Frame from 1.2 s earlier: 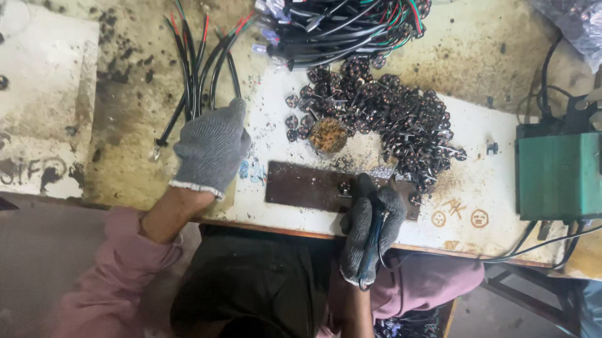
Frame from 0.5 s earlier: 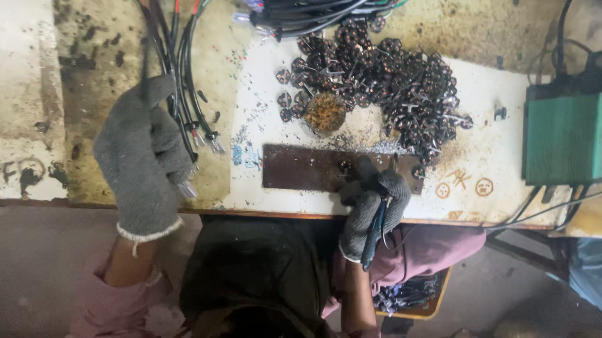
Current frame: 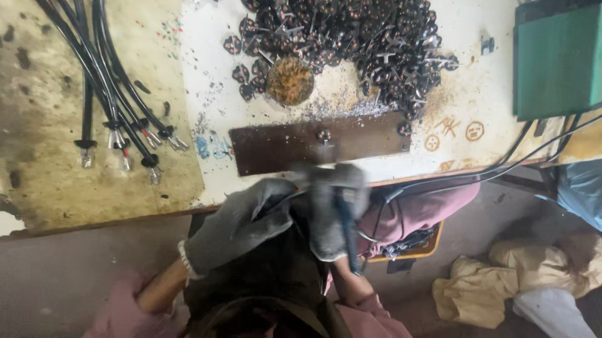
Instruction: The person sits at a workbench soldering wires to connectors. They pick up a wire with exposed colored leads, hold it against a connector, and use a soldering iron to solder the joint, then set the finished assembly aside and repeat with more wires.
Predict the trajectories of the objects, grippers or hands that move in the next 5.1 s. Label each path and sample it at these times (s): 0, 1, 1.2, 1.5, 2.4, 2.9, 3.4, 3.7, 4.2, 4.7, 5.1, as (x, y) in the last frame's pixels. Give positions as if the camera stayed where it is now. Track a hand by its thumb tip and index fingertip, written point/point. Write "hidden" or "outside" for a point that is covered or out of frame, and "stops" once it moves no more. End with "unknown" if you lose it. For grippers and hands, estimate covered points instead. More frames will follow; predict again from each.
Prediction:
blue-handled soldering iron: (342, 212) (342, 208) (341, 202) (336, 202) (337, 211) (339, 210) (348, 206) (355, 203) (348, 181) (341, 180) (341, 209)
black cable with colored leads: (282, 200) (262, 188) (261, 195) (260, 189) (265, 205) (274, 205) (277, 201) (288, 188) (257, 136) (263, 163) (278, 165)
small round black connector: (325, 136) (325, 136) (325, 136) (325, 136) (325, 136) (325, 136) (325, 136) (325, 136) (321, 149) (295, 146) (295, 146)
left hand: (282, 217)/(284, 199) (267, 192)/(267, 181) (274, 195)/(273, 184) (272, 192)/(269, 182) (277, 209)/(276, 197) (286, 211)/(284, 198) (294, 203)/(291, 195) (306, 181)/(297, 174) (283, 116)/(273, 116) (281, 162)/(276, 154) (287, 163)/(286, 153)
right hand: (325, 169)/(329, 170) (298, 192)/(328, 169) (298, 192)/(326, 166) (292, 194)/(320, 167) (291, 210)/(315, 178) (298, 203)/(319, 174) (306, 196)/(334, 178) (320, 187)/(350, 172) (316, 162)/(341, 147) (310, 179)/(324, 152) (325, 192)/(323, 184)

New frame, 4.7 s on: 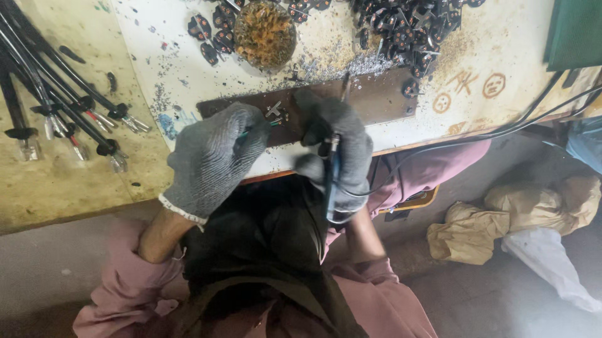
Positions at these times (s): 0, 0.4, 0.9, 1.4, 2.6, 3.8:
blue-handled soldering iron: (334, 155) (337, 175) (325, 182) (328, 177) (333, 174) (350, 161)
black cable with colored leads: (241, 137) (260, 138) (267, 143) (269, 145) (269, 143) (230, 130)
small round black connector: (277, 113) (277, 113) (280, 116) (281, 114) (283, 118) (252, 116)
left hand: (264, 132)/(257, 123) (271, 132)/(269, 121) (275, 133)/(273, 121) (279, 135)/(277, 120) (282, 139)/(276, 123) (251, 125)/(246, 122)
right hand: (297, 156)/(313, 121) (319, 158)/(316, 148) (305, 169)/(305, 159) (310, 165)/(308, 154) (308, 158)/(309, 144) (305, 132)/(310, 119)

